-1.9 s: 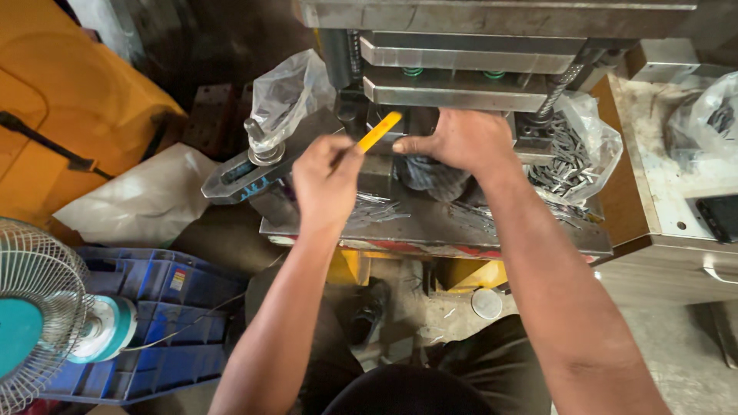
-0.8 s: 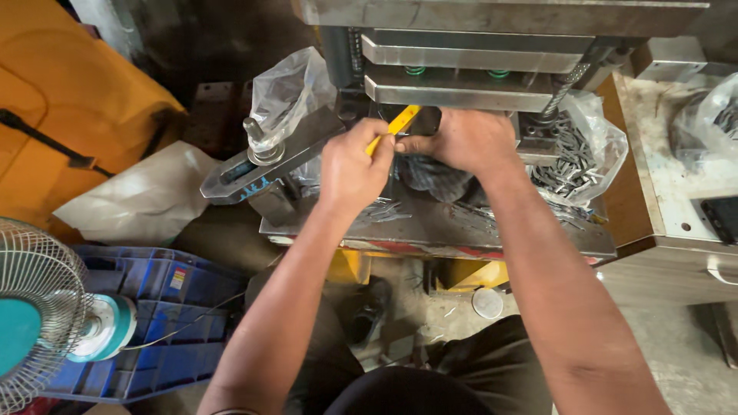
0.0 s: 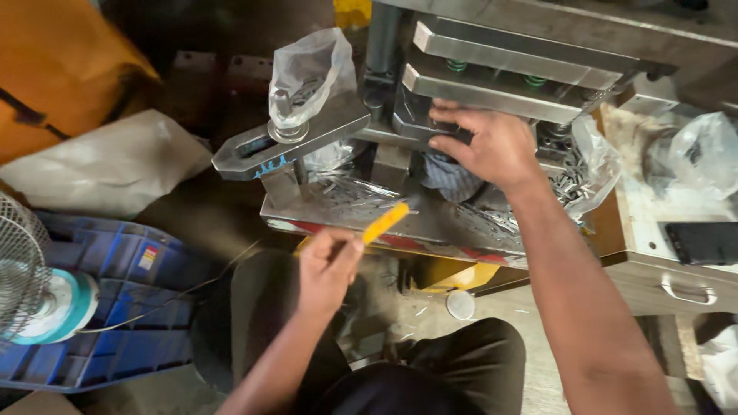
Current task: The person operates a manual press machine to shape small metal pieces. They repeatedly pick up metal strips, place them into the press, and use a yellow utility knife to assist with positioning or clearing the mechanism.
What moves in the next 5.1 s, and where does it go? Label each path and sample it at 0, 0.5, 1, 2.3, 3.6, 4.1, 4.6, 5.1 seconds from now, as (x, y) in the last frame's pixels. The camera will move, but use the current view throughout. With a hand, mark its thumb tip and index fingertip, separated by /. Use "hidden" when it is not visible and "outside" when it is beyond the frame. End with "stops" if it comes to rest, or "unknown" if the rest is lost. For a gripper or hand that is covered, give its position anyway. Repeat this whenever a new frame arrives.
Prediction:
yellow utility knife: (383, 224) (394, 274) (392, 275) (394, 273) (396, 280) (408, 290) stops
small metal strip: hidden hidden hidden hidden hidden hidden (412, 212) (465, 104)
left hand: (360, 241)/(358, 241) (384, 274)/(382, 269) (382, 279)/(380, 276) (385, 277)/(382, 274) (388, 287)/(385, 283) (398, 295)/(395, 291) (401, 286)/(398, 284) (398, 291)/(395, 290)
right hand: (430, 142)/(433, 110) (433, 133)/(441, 126) (446, 119)/(450, 115) (444, 138)/(468, 77) (429, 184)/(433, 175) (419, 220)/(423, 210) (430, 219)/(438, 214) (463, 139)/(464, 117)

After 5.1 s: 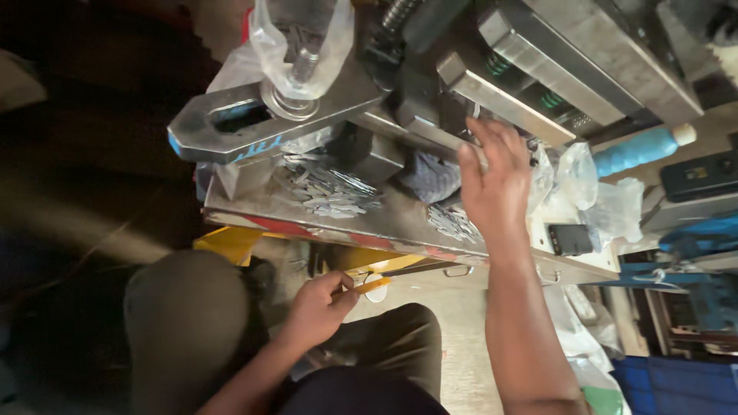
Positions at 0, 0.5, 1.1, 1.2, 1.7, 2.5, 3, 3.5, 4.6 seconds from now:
yellow utility knife: (370, 286) (371, 284) (371, 286) (372, 286) (371, 284) (372, 287) (371, 286) (376, 286) (342, 290)
small metal strip: (476, 112) (448, 78) hidden hidden hidden hidden hidden hidden (460, 134)
left hand: (359, 292)/(354, 290) (356, 295)/(350, 294) (355, 296)/(349, 292) (355, 296)/(349, 292) (355, 297)/(348, 295) (356, 297)/(351, 296) (354, 298)/(350, 297) (358, 296)/(354, 292) (341, 292)/(335, 286)
right hand: (466, 147)/(473, 125) (437, 109)/(457, 82) (428, 141)/(456, 81) (434, 147)/(459, 82) (437, 135)/(468, 78) (432, 143)/(463, 89) (436, 146)/(477, 76) (425, 151)/(460, 80) (419, 229)/(418, 230)

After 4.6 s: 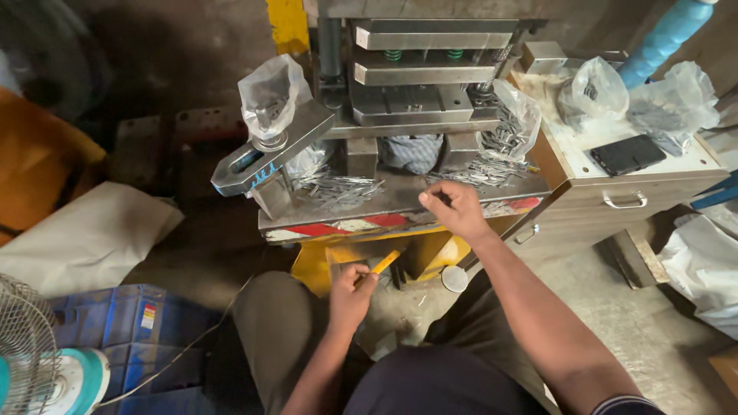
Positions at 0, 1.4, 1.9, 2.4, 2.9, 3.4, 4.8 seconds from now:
yellow utility knife: (383, 264) (383, 260) (365, 216) (357, 106) (363, 107) (372, 103) (356, 151)
left hand: (382, 266)/(376, 263) (374, 271)/(372, 271) (346, 237)/(344, 236) (343, 114)/(340, 112) (349, 118)/(345, 118) (359, 118)/(354, 119) (341, 177)/(339, 178)
right hand: (414, 190)/(417, 193) (427, 205)/(431, 206) stops

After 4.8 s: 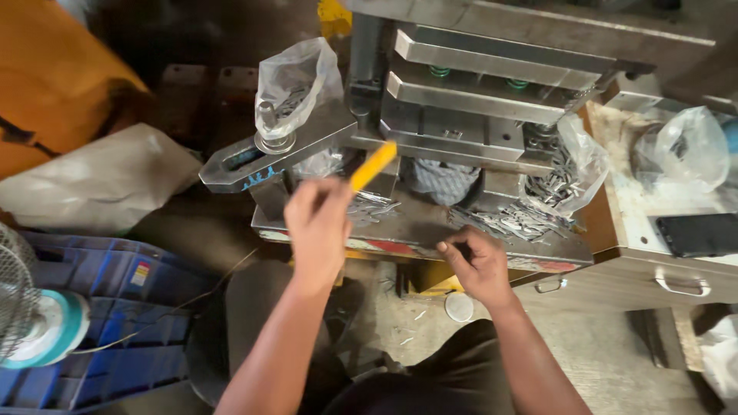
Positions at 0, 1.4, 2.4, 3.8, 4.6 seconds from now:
yellow utility knife: (371, 168) (403, 299) stops
small metal strip: (452, 134) hidden (413, 116) hidden hidden
left hand: (347, 193)/(345, 194) (390, 298)/(389, 294) stops
right hand: (440, 242)/(447, 242) (335, 104)/(339, 91) (408, 138)/(414, 133) (424, 146)/(446, 80) (444, 146)/(459, 110)

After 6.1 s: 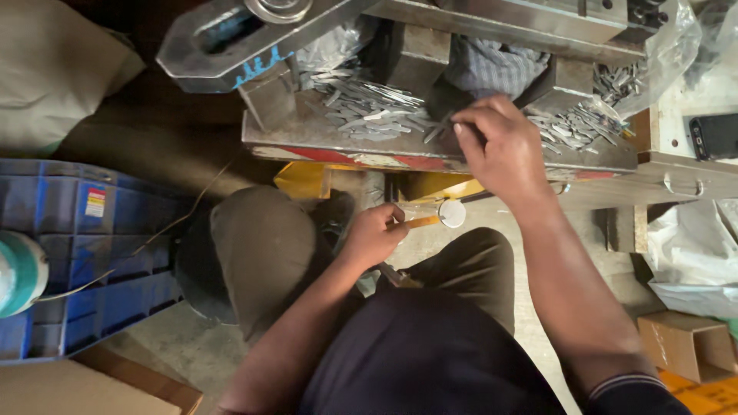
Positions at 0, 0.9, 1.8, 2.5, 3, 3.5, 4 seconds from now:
yellow utility knife: (420, 222) (390, 227) (436, 208) (445, 201) stops
small metal strip: (437, 130) hidden (547, 29) outside outside hidden hidden
left hand: (407, 226)/(402, 223) (381, 230)/(376, 227) (430, 202)/(428, 201) (440, 201)/(437, 199) (441, 200)/(434, 197) (439, 204)/(433, 198) (440, 209)/(437, 202)
right hand: (459, 125)/(459, 117) (411, 173)/(411, 153) (552, 76)/(560, 54) outside outside outside (487, 35)/outside

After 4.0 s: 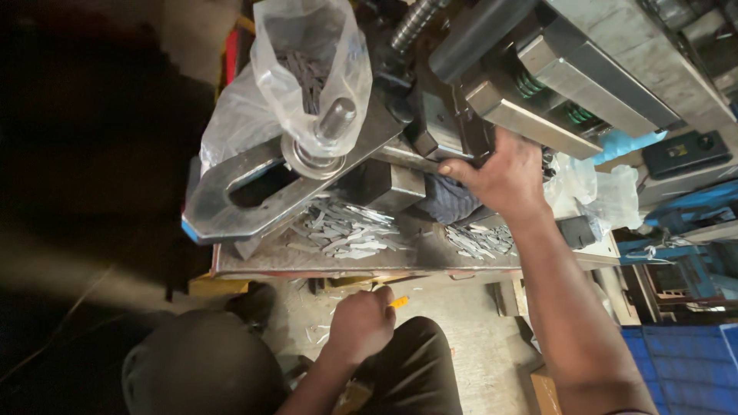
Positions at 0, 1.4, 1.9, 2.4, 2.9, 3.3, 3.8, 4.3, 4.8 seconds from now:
yellow utility knife: (397, 303) (366, 329) (405, 210) (469, 139) (445, 129) (449, 127) (475, 156) (365, 313) (373, 319)
left hand: (391, 309)/(386, 302) (367, 332)/(365, 321) (372, 238)/(368, 236) (455, 144)/(452, 140) (429, 135)/(428, 132) (436, 131)/(431, 127) (454, 165)/(452, 158) (345, 320)/(344, 316) (359, 321)/(359, 317)
right hand: (436, 171)/(481, 106) (442, 257)/(444, 248) (447, 262)/(448, 266) (453, 265)/(458, 270) (447, 265)/(459, 274) (446, 267)/(453, 273) (439, 263)/(452, 271) (475, 204)/(521, 153) (466, 192)/(518, 136)

